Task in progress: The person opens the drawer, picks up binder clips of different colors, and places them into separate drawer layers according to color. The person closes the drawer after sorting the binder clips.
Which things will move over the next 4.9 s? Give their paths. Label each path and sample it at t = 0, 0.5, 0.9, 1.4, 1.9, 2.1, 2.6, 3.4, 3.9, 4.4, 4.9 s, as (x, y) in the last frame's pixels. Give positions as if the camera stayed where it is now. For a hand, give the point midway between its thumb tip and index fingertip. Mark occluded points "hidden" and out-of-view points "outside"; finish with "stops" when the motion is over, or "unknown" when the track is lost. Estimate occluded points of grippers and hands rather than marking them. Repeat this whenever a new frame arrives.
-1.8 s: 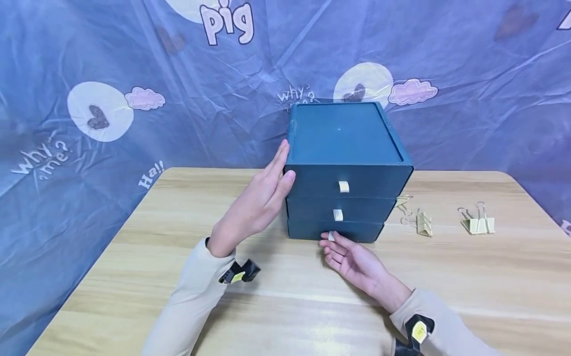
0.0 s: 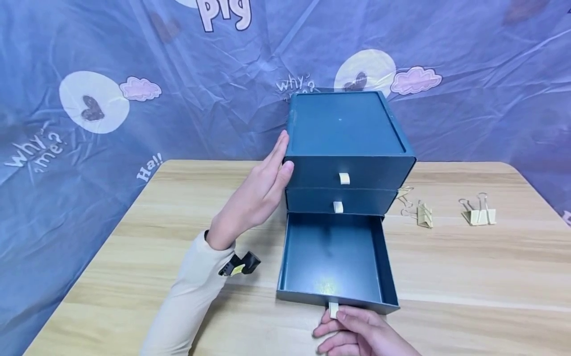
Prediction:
large pale yellow binder clip: (481, 216) (481, 216) (481, 216) (481, 216) (481, 216) (474, 215) (470, 219) (428, 217) (407, 231) (368, 254) (358, 258)
left hand: (295, 147) (293, 148) (296, 131) (315, 97) (325, 105) (324, 109) (315, 112) (311, 115) stops
right hand: (334, 324) outside (459, 262) (508, 216) (485, 215) (484, 209) (476, 217) (440, 222) (416, 238) (375, 266) (361, 268)

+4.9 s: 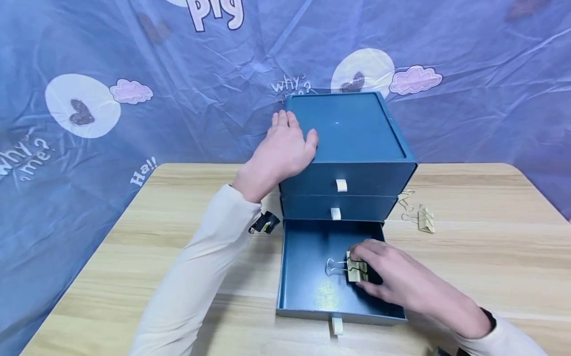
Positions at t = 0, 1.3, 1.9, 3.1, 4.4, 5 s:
large pale yellow binder clip: (357, 267) (364, 265) (370, 266) stops
pale yellow binder clip: (426, 220) (426, 220) (426, 220) (428, 223) (390, 247) (359, 254)
right hand: (360, 277) (367, 271) (390, 260) (434, 226) (393, 254) (361, 258)

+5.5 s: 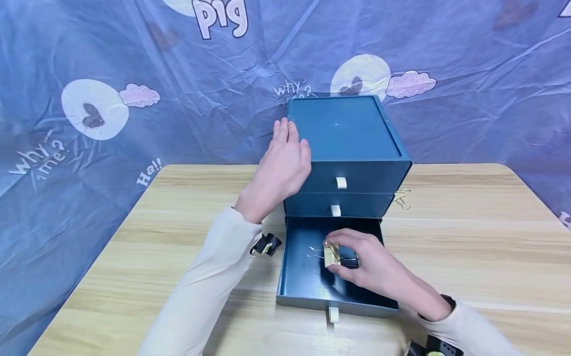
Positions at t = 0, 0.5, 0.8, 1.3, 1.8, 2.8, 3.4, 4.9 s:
pale yellow binder clip: (400, 197) (400, 197) (400, 197) (400, 197) (400, 197) (400, 197) (398, 196) (398, 220)
right hand: (332, 259) (330, 265) (334, 264) (336, 263) (360, 250) (409, 196) (401, 198) (411, 221)

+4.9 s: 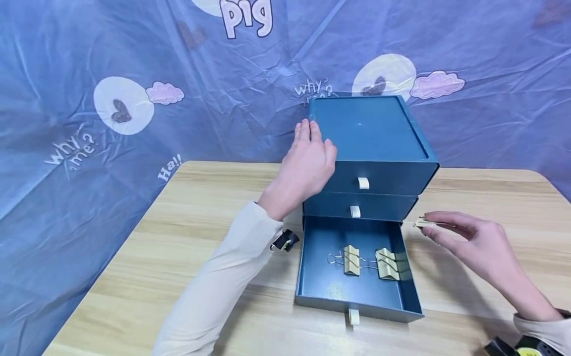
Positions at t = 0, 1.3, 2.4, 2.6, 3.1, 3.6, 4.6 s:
pale yellow binder clip: (423, 223) (370, 236) (312, 248) (308, 250) (305, 254) (304, 254) (310, 248)
right hand: (435, 226) (378, 242) (323, 259) (321, 261) (319, 266) (316, 264) (357, 355)

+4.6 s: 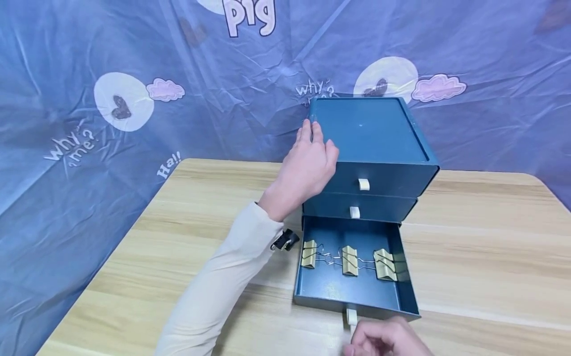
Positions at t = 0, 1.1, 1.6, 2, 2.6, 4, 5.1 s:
teal plastic drawer with white pull tab: (353, 269) (354, 269) (356, 264) (353, 258) (355, 254) (352, 245) (350, 238)
right hand: (357, 355) (343, 327) (345, 316) (344, 304) (347, 292) (341, 271) (340, 256)

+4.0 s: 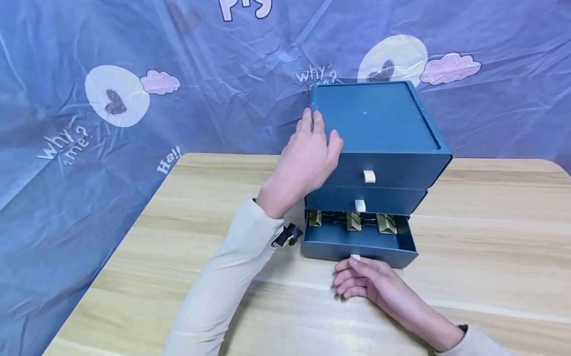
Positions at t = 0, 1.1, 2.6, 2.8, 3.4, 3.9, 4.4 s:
teal plastic drawer with white pull tab: (358, 240) (356, 233) (357, 225) (357, 225) (357, 223) (356, 221) hidden
right hand: (346, 268) (345, 252) (345, 236) (346, 235) (346, 234) (349, 229) unknown

